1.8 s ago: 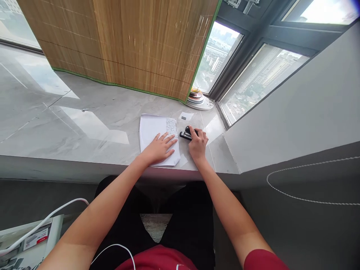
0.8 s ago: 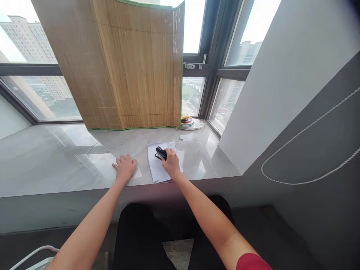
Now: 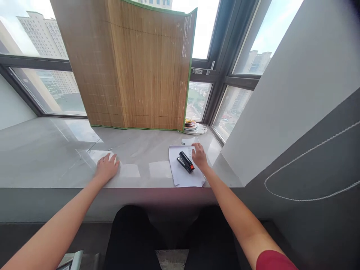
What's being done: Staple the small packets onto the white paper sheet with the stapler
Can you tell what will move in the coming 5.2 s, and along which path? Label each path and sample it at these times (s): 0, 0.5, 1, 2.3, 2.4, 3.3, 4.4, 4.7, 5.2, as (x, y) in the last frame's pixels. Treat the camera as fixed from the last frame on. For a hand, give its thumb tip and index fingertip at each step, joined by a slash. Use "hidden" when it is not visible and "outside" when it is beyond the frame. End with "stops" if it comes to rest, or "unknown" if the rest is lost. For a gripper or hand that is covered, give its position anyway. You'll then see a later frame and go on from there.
black stapler with orange button: (186, 162) (186, 162) (186, 162) (170, 161) (170, 161) (170, 163) (170, 163) (168, 162) (165, 168)
left hand: (119, 162)/(117, 156) (113, 163)/(107, 158) (109, 162)/(107, 159) (160, 167)/(159, 164) (159, 167)/(159, 164) (160, 169)/(157, 161) (145, 156)/(151, 155) (145, 158)/(152, 156) (149, 160)/(157, 160)
right hand: (193, 150)/(189, 146) (163, 149)/(166, 143) (130, 150)/(136, 142) (171, 159)/(172, 158) (170, 166)/(172, 161) (182, 158)/(185, 167) (171, 167)/(172, 162) (173, 168)/(167, 161) (170, 172)/(160, 170)

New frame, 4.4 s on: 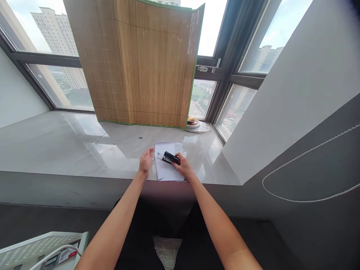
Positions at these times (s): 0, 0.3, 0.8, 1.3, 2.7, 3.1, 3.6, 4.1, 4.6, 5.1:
small bunch of thin staple pieces: hidden hidden hidden (154, 158) (182, 154) (189, 144) stops
left hand: (148, 151)/(153, 150) (148, 153)/(154, 151) (151, 155)/(159, 155) (154, 157)/(158, 153) (163, 157)/(162, 168) (164, 159)/(161, 170) (156, 154)/(158, 164) (142, 143)/(143, 138) (146, 155)/(151, 151) (155, 158)/(158, 155)
right hand: (172, 163)/(173, 158) (174, 163)/(168, 157) (171, 167)/(161, 165) (175, 162)/(169, 157) (184, 155)/(182, 156) (191, 146)/(190, 146) (189, 152)/(190, 148) (189, 153)/(189, 148) (189, 153)/(187, 150) (171, 167)/(172, 159)

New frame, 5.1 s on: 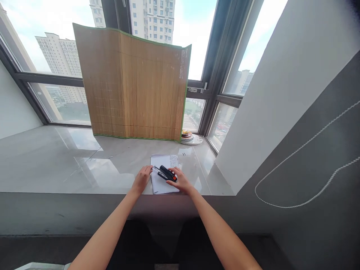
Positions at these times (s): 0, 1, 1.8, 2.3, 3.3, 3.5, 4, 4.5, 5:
black stapler with orange button: (167, 174) (165, 175) (168, 174) (172, 174) (169, 177) (174, 172) (195, 173) (189, 170) (189, 170)
left hand: (152, 171)/(155, 168) (156, 174)/(158, 175) (157, 176)/(160, 176) (156, 177)/(160, 179) (161, 183)/(161, 177) (161, 181)/(163, 174) (161, 182)/(163, 176) (170, 179)/(171, 178) (180, 187)/(185, 177)
right hand: (168, 179)/(168, 171) (169, 180)/(167, 176) (173, 177)/(171, 171) (177, 174)/(174, 169) (172, 178)/(171, 174) (178, 174)/(176, 169) (197, 174)/(194, 168) (191, 173)/(186, 165) (192, 172)/(186, 164)

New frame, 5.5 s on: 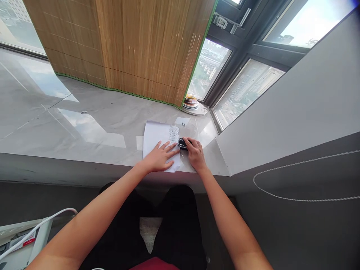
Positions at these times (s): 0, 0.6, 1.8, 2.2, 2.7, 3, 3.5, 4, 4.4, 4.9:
black stapler with orange button: (184, 143) (183, 144) (169, 134) (166, 134) (178, 141) stops
left hand: (173, 162)/(180, 151) (174, 162)/(180, 151) (119, 136)/(117, 128) (118, 136)/(116, 128) (106, 135)/(101, 126) (102, 136)/(97, 127) (88, 128)/(93, 126) (89, 128)/(94, 128) (97, 132)/(97, 130) (97, 133)/(96, 130)
right hand: (189, 147)/(183, 138) (189, 149)/(179, 140) (177, 141)/(174, 128) (171, 140)/(169, 129) (189, 135)/(187, 130) (176, 129)/(177, 124) (127, 121)/(130, 115) (122, 121)/(130, 110) (157, 128)/(164, 120) (158, 129)/(164, 121)

